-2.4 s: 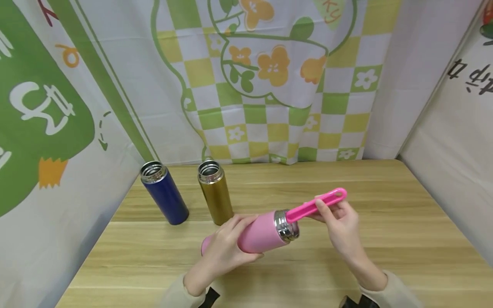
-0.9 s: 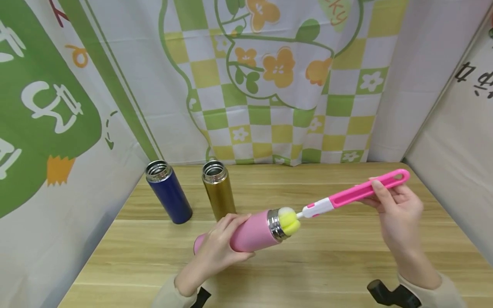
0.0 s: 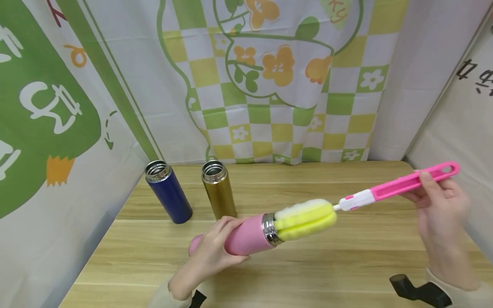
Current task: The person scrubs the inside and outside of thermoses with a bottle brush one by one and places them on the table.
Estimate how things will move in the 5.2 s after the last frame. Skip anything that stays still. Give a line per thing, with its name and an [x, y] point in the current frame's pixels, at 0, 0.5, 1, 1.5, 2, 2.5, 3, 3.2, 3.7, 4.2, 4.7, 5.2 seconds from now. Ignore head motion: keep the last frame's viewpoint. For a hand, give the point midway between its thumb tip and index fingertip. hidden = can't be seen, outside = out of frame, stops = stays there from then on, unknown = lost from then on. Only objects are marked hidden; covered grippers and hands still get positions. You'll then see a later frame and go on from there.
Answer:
pink thermos: [237, 239] [237, 239] [239, 238] [239, 237] [235, 230] [234, 225] [233, 226] [235, 227] [239, 225] [244, 233] [252, 237] [256, 237]
yellow sponge bottle brush with pink handle: [359, 199] [371, 190] [355, 188] [350, 188] [350, 196] [353, 205] [352, 205] [354, 203] [360, 191] [361, 192] [351, 185] [331, 183]
left hand: [240, 235] [239, 236] [243, 236] [244, 233] [241, 227] [239, 223] [237, 224] [237, 225] [236, 223] [235, 215] [237, 211] [238, 207]
right hand: [410, 172] [418, 170] [398, 168] [395, 167] [393, 172] [389, 176] [385, 176] [388, 176] [402, 175] [403, 177] [393, 176] [370, 176]

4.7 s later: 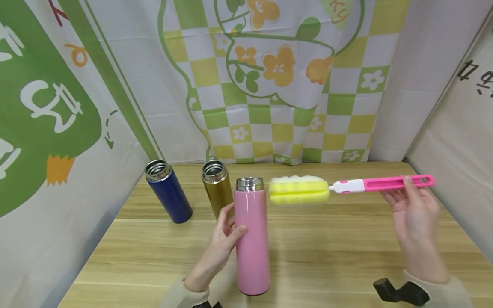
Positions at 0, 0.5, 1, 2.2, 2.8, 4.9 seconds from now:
pink thermos: [252, 237] [256, 237] [252, 228] [253, 227] [255, 236] [247, 217]
yellow sponge bottle brush with pink handle: [351, 186] [331, 183] [324, 200] hidden [326, 182] [316, 230]
left hand: [237, 211] [238, 207] [230, 196] [233, 197] [237, 202] [225, 190]
right hand: [394, 177] [370, 176] [357, 188] unknown

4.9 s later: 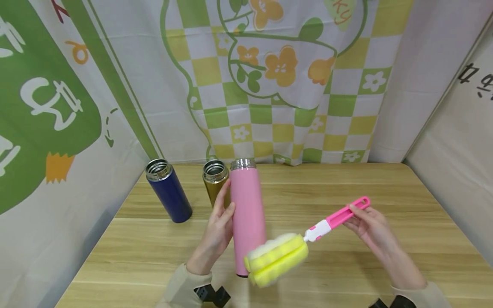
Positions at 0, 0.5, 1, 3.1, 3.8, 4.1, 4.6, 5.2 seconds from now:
pink thermos: [248, 217] [251, 227] [252, 235] [247, 224] [252, 233] [253, 237] [252, 241] [254, 241]
yellow sponge bottle brush with pink handle: [317, 231] [320, 206] [321, 188] [320, 230] [322, 205] [325, 190] [325, 188] [320, 188]
left hand: [226, 190] [231, 195] [234, 203] [228, 201] [234, 207] [237, 210] [242, 212] [243, 211]
right hand: [341, 206] [349, 193] [354, 183] [341, 203] [349, 191] [354, 185] stops

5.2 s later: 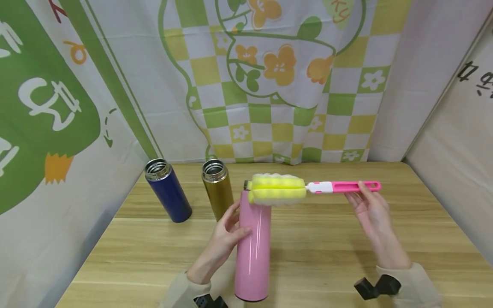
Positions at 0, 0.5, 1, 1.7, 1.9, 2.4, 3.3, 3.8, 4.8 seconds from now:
pink thermos: [253, 240] [256, 237] [249, 224] [250, 226] [250, 230] [253, 234] [257, 235] [255, 230] [249, 214]
yellow sponge bottle brush with pink handle: [320, 187] [319, 186] [317, 198] [313, 214] [313, 203] [316, 185] [313, 184] [315, 186] [317, 196]
left hand: [242, 211] [238, 206] [226, 195] [227, 197] [230, 199] [236, 204] [241, 207] [235, 205] [229, 192]

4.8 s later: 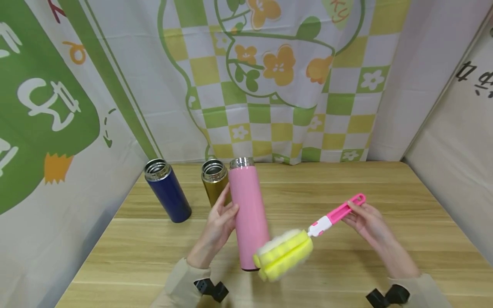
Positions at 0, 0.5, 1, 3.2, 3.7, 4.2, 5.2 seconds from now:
pink thermos: [249, 214] [252, 223] [252, 228] [222, 188] [217, 186] [214, 185] [217, 182]
yellow sponge bottle brush with pink handle: [316, 196] [317, 201] [320, 183] hidden hidden hidden [312, 213]
left hand: [229, 192] [233, 199] [234, 202] [194, 176] [189, 175] stops

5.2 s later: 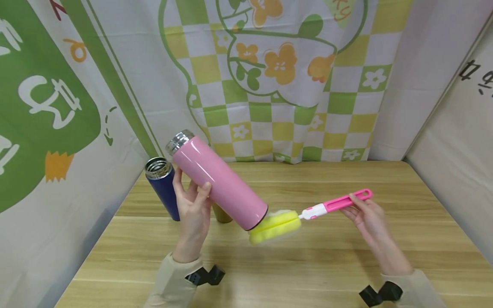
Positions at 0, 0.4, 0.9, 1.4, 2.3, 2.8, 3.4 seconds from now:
pink thermos: [218, 181] [223, 183] [223, 185] [242, 185] [263, 184] [266, 188] [266, 189]
yellow sponge bottle brush with pink handle: [313, 212] [316, 214] [332, 206] [348, 208] [363, 217] [362, 217] [358, 218]
left hand: [190, 172] [198, 174] [202, 178] [226, 179] [253, 176] [257, 179] [255, 183]
right hand: [341, 196] [344, 196] [362, 198] [380, 203] [394, 213] [393, 216] [387, 217]

